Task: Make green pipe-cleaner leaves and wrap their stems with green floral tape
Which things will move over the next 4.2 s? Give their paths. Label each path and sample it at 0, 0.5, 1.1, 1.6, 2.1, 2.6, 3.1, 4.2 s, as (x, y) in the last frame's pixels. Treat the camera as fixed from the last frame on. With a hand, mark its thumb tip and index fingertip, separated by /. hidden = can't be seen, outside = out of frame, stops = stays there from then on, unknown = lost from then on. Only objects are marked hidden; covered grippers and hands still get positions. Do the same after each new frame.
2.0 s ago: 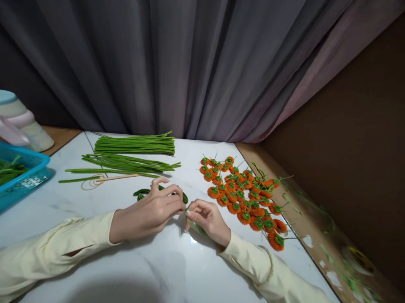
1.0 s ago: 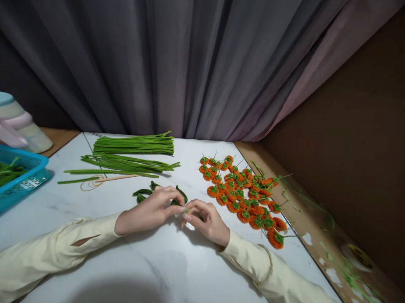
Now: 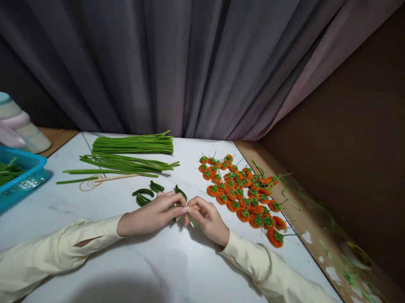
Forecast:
left hand: (189, 207)/(184, 216) (184, 204)/(178, 218) (179, 205)/(179, 215) (179, 208)/(179, 217) (179, 205)/(180, 214) (179, 208)/(181, 214) stops
right hand: (188, 207)/(188, 213) (185, 210)/(186, 214) (181, 211)/(182, 215) (183, 211)/(186, 217) (181, 210)/(182, 216) (183, 211)/(184, 219) stops

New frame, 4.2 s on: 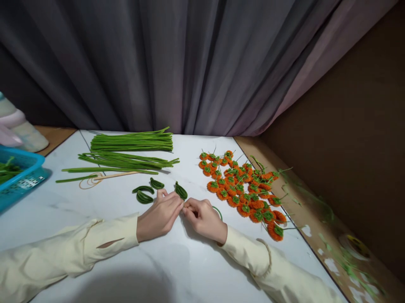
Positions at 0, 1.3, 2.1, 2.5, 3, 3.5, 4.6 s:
left hand: (179, 205)/(180, 214) (180, 205)/(180, 212) (180, 206)/(182, 214) (183, 199)/(176, 213) (185, 201)/(179, 213) (182, 204)/(180, 216) (179, 191)/(176, 205)
right hand: (185, 210)/(188, 216) (187, 209)/(182, 216) (185, 210)/(186, 219) (184, 208)/(187, 218) (185, 210)/(184, 218) (184, 210)/(191, 221) (186, 198)/(180, 195)

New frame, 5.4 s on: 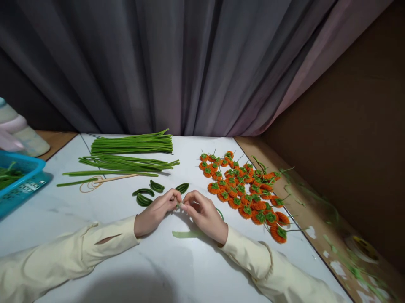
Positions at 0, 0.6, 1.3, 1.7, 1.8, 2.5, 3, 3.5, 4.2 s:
right hand: (182, 205)/(184, 205) (188, 198)/(189, 202) (185, 201)/(187, 200) (185, 202)/(186, 205) (185, 202)/(188, 208) (185, 201)/(185, 216) (187, 201)/(186, 200) (187, 201)/(187, 209) (185, 202)/(184, 210)

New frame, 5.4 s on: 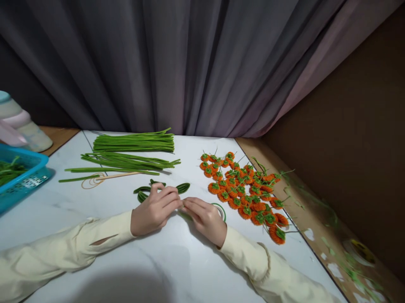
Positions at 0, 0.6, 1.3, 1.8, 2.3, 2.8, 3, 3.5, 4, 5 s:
green pipe-cleaner leaf: hidden (177, 206) (171, 205) (181, 201) (185, 195) (181, 194) (181, 195) (184, 199) (169, 206) (170, 201)
left hand: (171, 201)/(182, 206) (184, 210)/(186, 203) (183, 203)/(178, 206) (181, 204)/(179, 206) (192, 205)/(180, 208) (186, 194)/(177, 198) (186, 193)/(177, 199) (179, 200)/(186, 197) (179, 201)/(182, 204) (176, 199)/(183, 197)
right hand: (185, 209)/(179, 207) (185, 211)/(180, 210) (183, 213)/(178, 211) (177, 215)/(177, 225) (178, 216)/(176, 229) (177, 215)/(177, 212) (182, 206)/(182, 210) (186, 200)/(187, 212) (190, 211)/(181, 208) (198, 204)/(190, 207)

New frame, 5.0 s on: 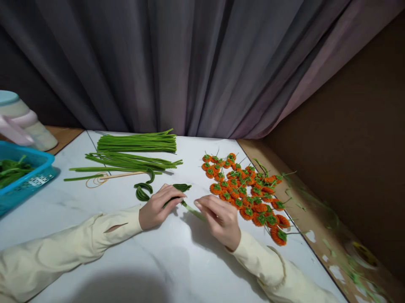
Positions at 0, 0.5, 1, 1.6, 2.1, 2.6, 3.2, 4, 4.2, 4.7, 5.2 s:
green pipe-cleaner leaf: (173, 200) (173, 205) (180, 204) (170, 207) (171, 222) (162, 225) (159, 222) (159, 222) hidden hidden hidden
green pipe-cleaner leaf: (151, 176) (151, 176) (151, 176) (151, 176) (151, 176) (151, 176) (158, 170) (195, 200) (193, 208) (184, 207) (188, 206)
roll of green floral tape: (218, 216) (218, 216) (218, 216) (218, 216) (211, 227) (212, 228) (212, 230) (215, 235) (214, 237) (215, 234) (213, 233)
left hand: (179, 199)/(186, 197) (184, 207)/(192, 205) (184, 210)/(188, 214) (172, 214)/(173, 219) (169, 224)/(171, 225) (149, 214)/(160, 210) (157, 174)/(154, 178) (196, 208)/(201, 194) (196, 221)/(203, 215) (189, 215)/(182, 215) (179, 210)/(189, 210)

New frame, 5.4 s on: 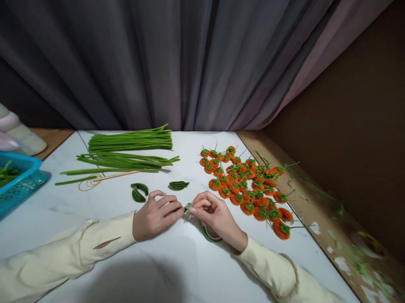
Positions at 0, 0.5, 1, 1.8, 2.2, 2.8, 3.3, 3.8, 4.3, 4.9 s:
green pipe-cleaner leaf: (185, 208) (176, 205) (185, 211) (182, 210) (181, 209) (183, 211) (180, 209) (183, 212) stops
left hand: (173, 212)/(186, 212) (174, 212)/(188, 212) (174, 209)/(186, 209) (179, 210)/(185, 211) (178, 210)/(185, 211) (177, 211)/(185, 214) (178, 209)/(184, 211) (179, 208)/(185, 211) (181, 206)/(184, 208) (178, 210)/(188, 210)
right hand: (190, 210)/(195, 206) (190, 211)/(190, 209) (189, 213)/(191, 210) (187, 216)/(191, 210) (189, 214)/(191, 213) (187, 220)/(191, 215) (194, 212)/(192, 213) (190, 214)/(191, 214) (193, 213)/(192, 213) (194, 214)/(192, 209)

